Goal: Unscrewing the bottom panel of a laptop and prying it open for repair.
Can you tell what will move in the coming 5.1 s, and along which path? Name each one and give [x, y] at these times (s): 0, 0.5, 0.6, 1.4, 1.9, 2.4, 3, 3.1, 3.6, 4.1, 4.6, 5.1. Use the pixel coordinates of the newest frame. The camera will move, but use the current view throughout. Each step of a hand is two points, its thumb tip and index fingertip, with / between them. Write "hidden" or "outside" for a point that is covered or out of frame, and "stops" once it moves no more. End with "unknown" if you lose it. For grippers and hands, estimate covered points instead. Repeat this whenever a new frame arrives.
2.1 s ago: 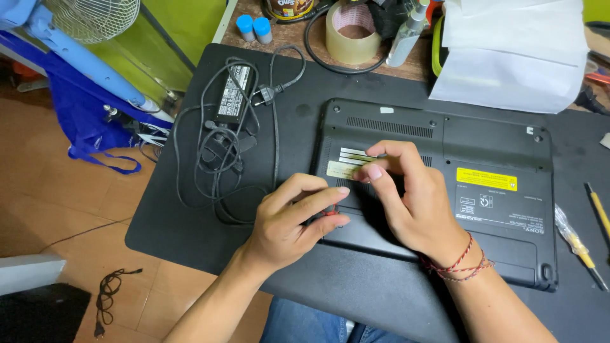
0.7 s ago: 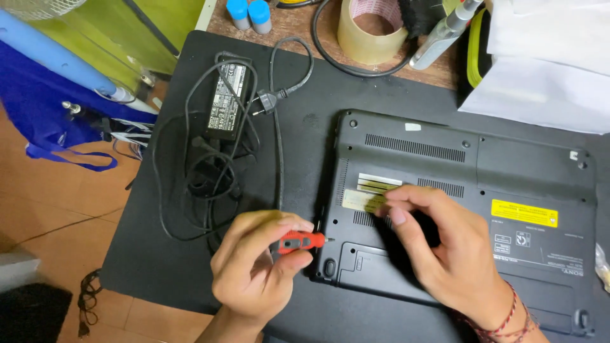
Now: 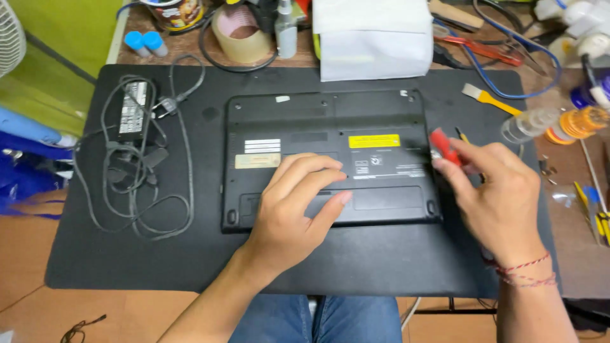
small red screwdriver: [444, 147] [538, 171] [554, 173] [587, 185] hidden hidden hidden hidden hidden hidden hidden hidden
yellow and black screwdriver: [463, 138] [463, 138] [463, 138] [526, 181] [448, 178] [262, 141] [244, 146] [233, 146] [201, 174] [218, 182] [203, 173] [195, 167]
left hand: [345, 190]/[342, 180] [484, 214]/[487, 197] [494, 221]/[502, 201] [486, 211]/[492, 189] [263, 144]/[260, 128] [226, 158]/[225, 134] [228, 161]/[223, 133] [227, 158]/[221, 132] [188, 145]/[229, 134] [195, 146]/[228, 136] [200, 147]/[227, 135] [223, 160]/[230, 140]
right hand: [442, 161]/[447, 144] [527, 187]/[530, 181] [540, 188]/[546, 185] [533, 207]/[546, 195] [466, 166]/[488, 146] [232, 119]/[259, 95] [232, 132]/[279, 105] [220, 134]/[266, 107] [201, 201]/[212, 150] [214, 191]/[225, 165] [201, 190]/[208, 131] [222, 176]/[225, 164]

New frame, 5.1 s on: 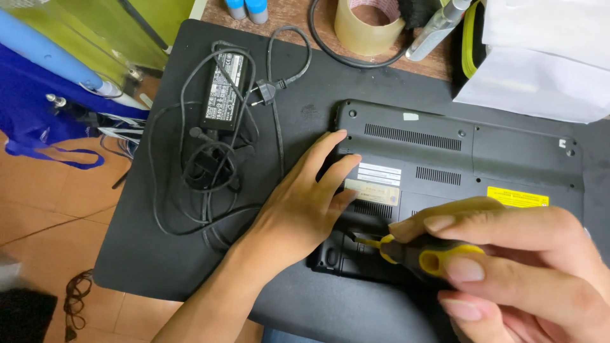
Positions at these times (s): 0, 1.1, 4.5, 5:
yellow and black screwdriver: [402, 252] [412, 265] hidden hidden
left hand: [350, 193]/[357, 164] [353, 193]/[356, 163] [347, 176]/[345, 145] [348, 174]/[346, 145]
right hand: [464, 290]/[465, 269] [438, 292]/[453, 255] unknown

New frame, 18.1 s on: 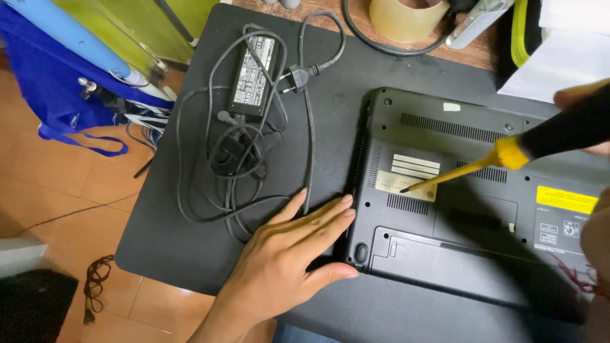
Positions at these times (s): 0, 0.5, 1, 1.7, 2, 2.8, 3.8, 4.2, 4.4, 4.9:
black Sony laptop: [491, 203] [491, 203] [491, 203] [491, 203] [485, 203] [524, 219] [470, 227] [457, 225] [452, 223] [462, 228]
left hand: [357, 271]/[351, 214] [358, 263]/[348, 213] [380, 209]/[358, 175] [441, 96]/[365, 118] [420, 68]/[362, 107] [453, 116]/[431, 85] [408, 125]/[374, 89] [401, 131]/[359, 103] [398, 133]/[355, 107] [412, 125]/[368, 100]

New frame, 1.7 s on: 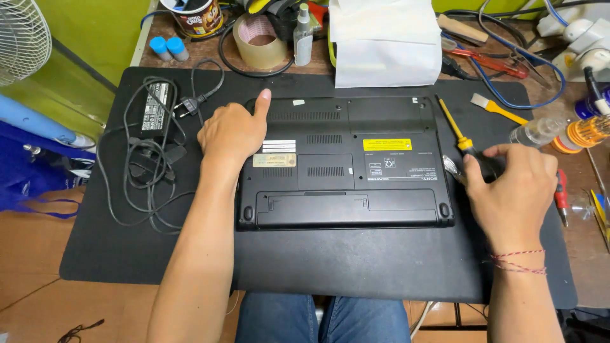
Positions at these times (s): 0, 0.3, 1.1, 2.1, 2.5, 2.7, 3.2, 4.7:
yellow and black screwdriver: [467, 147] [435, 123] [435, 123] [435, 123] [435, 123] [435, 123] [435, 123] hidden
black Sony laptop: [344, 161] [343, 160] [339, 155] [328, 177] [325, 180] stops
left hand: [264, 90]/[238, 118] [247, 76]/[235, 112] [230, 92]/[228, 80] [242, 110]/[229, 96] [245, 116]/[227, 108] [252, 121]/[230, 112] [248, 110]/[229, 104] [229, 108]/[202, 92]
right hand: [471, 159]/[490, 157] [412, 133]/[436, 151] [432, 113]/[443, 106] [403, 143]/[429, 107] [395, 145]/[420, 127] [394, 148]/[417, 133] [398, 149]/[424, 120] [405, 140]/[427, 91]

